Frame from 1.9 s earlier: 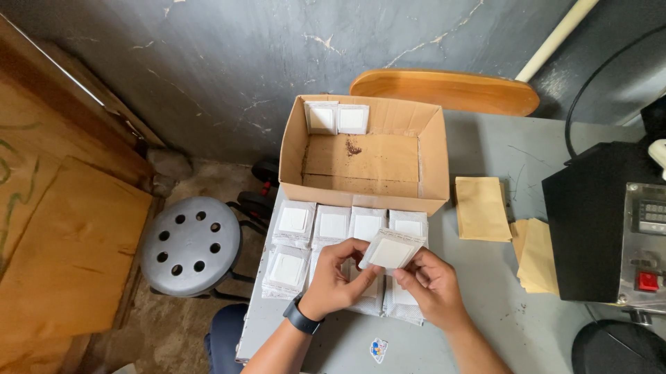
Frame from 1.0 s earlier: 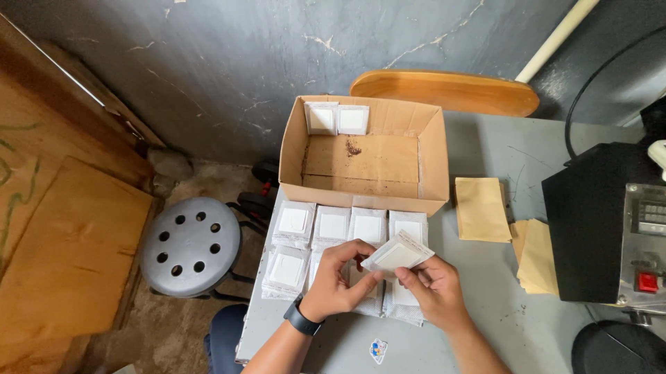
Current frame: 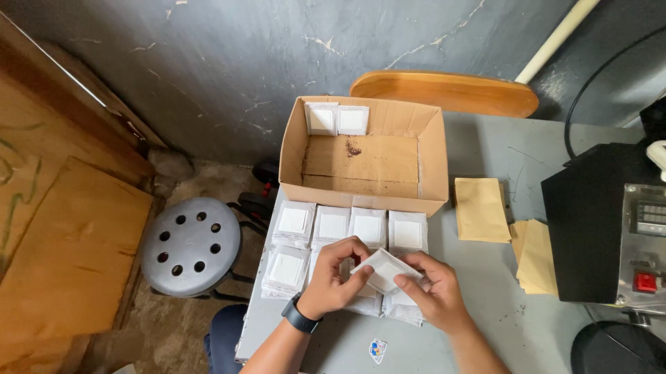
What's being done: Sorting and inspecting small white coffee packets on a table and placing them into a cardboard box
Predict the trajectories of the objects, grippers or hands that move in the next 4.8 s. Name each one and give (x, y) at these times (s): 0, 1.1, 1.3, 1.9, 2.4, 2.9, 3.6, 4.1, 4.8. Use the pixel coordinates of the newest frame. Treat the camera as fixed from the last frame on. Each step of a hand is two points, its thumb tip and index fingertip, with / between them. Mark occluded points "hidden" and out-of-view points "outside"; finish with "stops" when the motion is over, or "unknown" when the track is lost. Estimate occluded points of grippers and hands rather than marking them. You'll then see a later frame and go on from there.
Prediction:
white coffee packet: (386, 270) (390, 261) (405, 247) (393, 255) (366, 280) (377, 276) (363, 281) stops
left hand: (369, 265)/(365, 268) (374, 256)/(373, 253) (350, 239)/(351, 236) (342, 280)/(335, 267) (304, 289)/(283, 270) (359, 313)/(346, 301) (328, 304)/(328, 291) (326, 281)/(324, 268) (319, 118)/(321, 102)
right hand: (397, 276)/(396, 265) (396, 268)/(392, 272) (408, 260)/(399, 252) (401, 264)/(409, 220) (376, 297)/(359, 280) (388, 287)/(367, 278) (376, 303)/(359, 298) (369, 309)/(366, 298) (397, 272)/(397, 266)

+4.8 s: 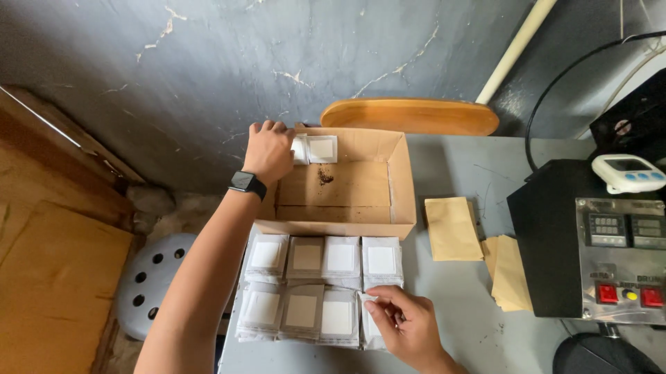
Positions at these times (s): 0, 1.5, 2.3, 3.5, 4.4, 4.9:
white coffee packet: (299, 150) (357, 295) (356, 300) (354, 307) (363, 301) (361, 304)
left hand: (290, 151)/(291, 136) (346, 300)/(342, 273) (342, 314)/(334, 316) (344, 319)/(349, 311) (345, 319)/(336, 317) (349, 325)/(335, 326)
right hand: (369, 305)/(369, 299) (372, 300)/(378, 309) (369, 309)/(367, 310) (363, 317)/(358, 312) (372, 311)/(368, 308) (365, 317)/(361, 308)

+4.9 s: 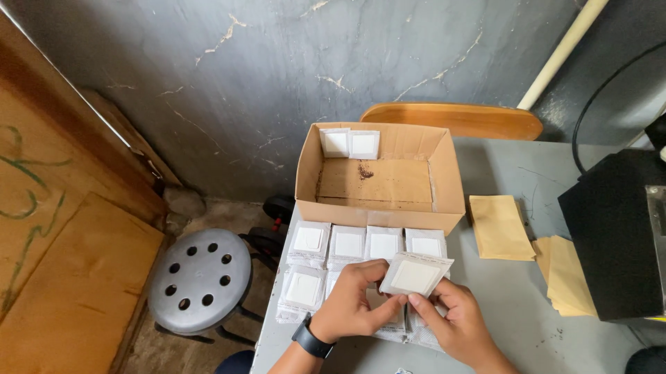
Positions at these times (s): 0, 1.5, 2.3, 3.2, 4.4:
white coffee packet: (415, 275) (418, 279) (407, 292) (415, 287) (416, 291)
left hand: (403, 296)/(386, 298) (390, 283)/(384, 286) (388, 280)/(385, 282) (393, 284)/(391, 284) (393, 284)/(385, 289)
right hand: (413, 298)/(407, 291) (424, 290)/(420, 283) (408, 303)/(402, 295) (418, 290)/(410, 284) (420, 293)/(407, 282)

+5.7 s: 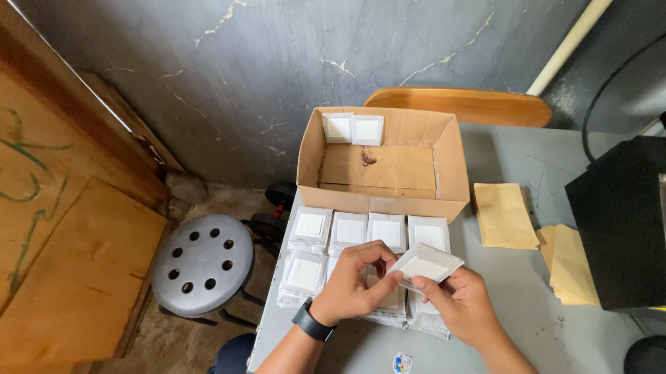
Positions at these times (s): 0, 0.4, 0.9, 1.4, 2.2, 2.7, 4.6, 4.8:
white coffee packet: (425, 267) (421, 275) (412, 273) (419, 264) (436, 288) (428, 286) stops
white coffee packet: (367, 130) (367, 130) (367, 130) (367, 130) (367, 130) (367, 130) (376, 124) (395, 187)
left hand: (399, 272)/(392, 275) (398, 261)/(402, 258) (399, 265)/(400, 247) (406, 276)/(403, 231) (375, 245)/(378, 234) (379, 242)/(382, 241) (364, 126)/(358, 125) (376, 180)/(379, 177)
right hand: (418, 279)/(416, 275) (430, 274)/(419, 262) (444, 259)/(434, 238) (436, 262)/(436, 253) (465, 305)/(458, 308) (464, 363)/(460, 338) (481, 342)/(475, 322) (462, 319)/(469, 298)

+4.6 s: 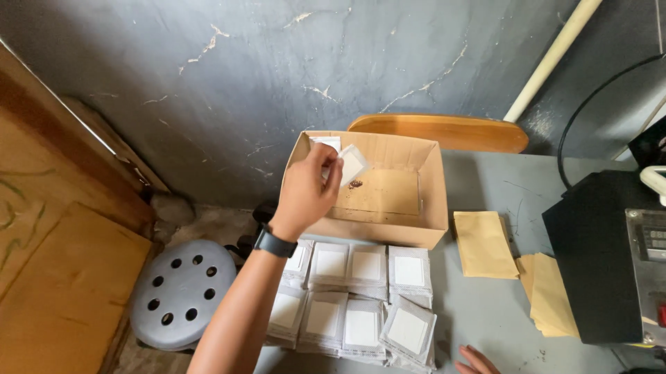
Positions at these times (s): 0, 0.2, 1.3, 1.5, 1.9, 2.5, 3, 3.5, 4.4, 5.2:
white coffee packet: (350, 164) (369, 230) (395, 268) (399, 264) (403, 263) (393, 261) (407, 265) (410, 271) (411, 289) (404, 287)
left hand: (340, 164)/(333, 163) (349, 222)/(352, 220) (376, 280)/(383, 268) (378, 276)/(384, 265) (376, 273)/(385, 266) (373, 269)/(381, 261) (378, 273)/(385, 265) (382, 284)/(388, 266) (379, 286)/(392, 269) (381, 282)/(386, 267)
right hand: (468, 373)/(462, 352) (444, 359)/(450, 337) (350, 323)/(358, 306) (330, 363)/(328, 327) outside/(297, 333) (440, 268)/(448, 254) (411, 262)/(408, 258) (407, 276)/(404, 260) (406, 277)/(399, 272) (399, 277)/(395, 276)

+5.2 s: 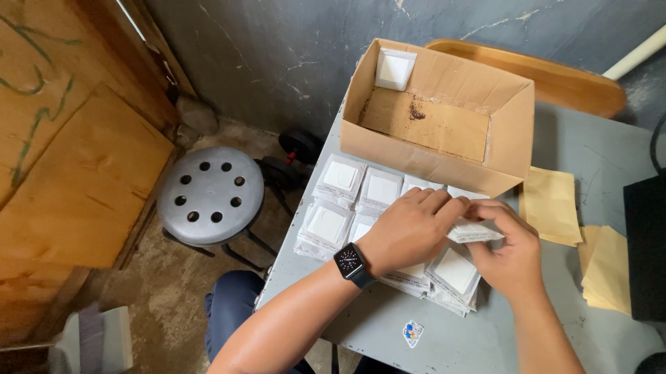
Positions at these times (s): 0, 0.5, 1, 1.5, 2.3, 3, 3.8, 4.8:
white coffee packet: (475, 232) (472, 221) (484, 210) (487, 206) (486, 210) (387, 177) (392, 188) (392, 188)
white coffee packet: (395, 70) (395, 70) (395, 70) (395, 70) (395, 70) (395, 70) (395, 70) (441, 72)
left hand: (446, 222)/(461, 207) (448, 235)/(467, 210) (461, 223)/(459, 210) (461, 217)/(456, 210) (453, 217)/(453, 200) (376, 169)/(371, 142) (397, 82)/(394, 71) (422, 58)/(424, 57)
right hand: (468, 220)/(466, 218) (472, 229)/(472, 217) (495, 221)/(491, 204) (496, 215)/(494, 202) (492, 214)/(494, 220) (476, 218)/(480, 207) (493, 215)/(495, 211) (496, 215)/(495, 213)

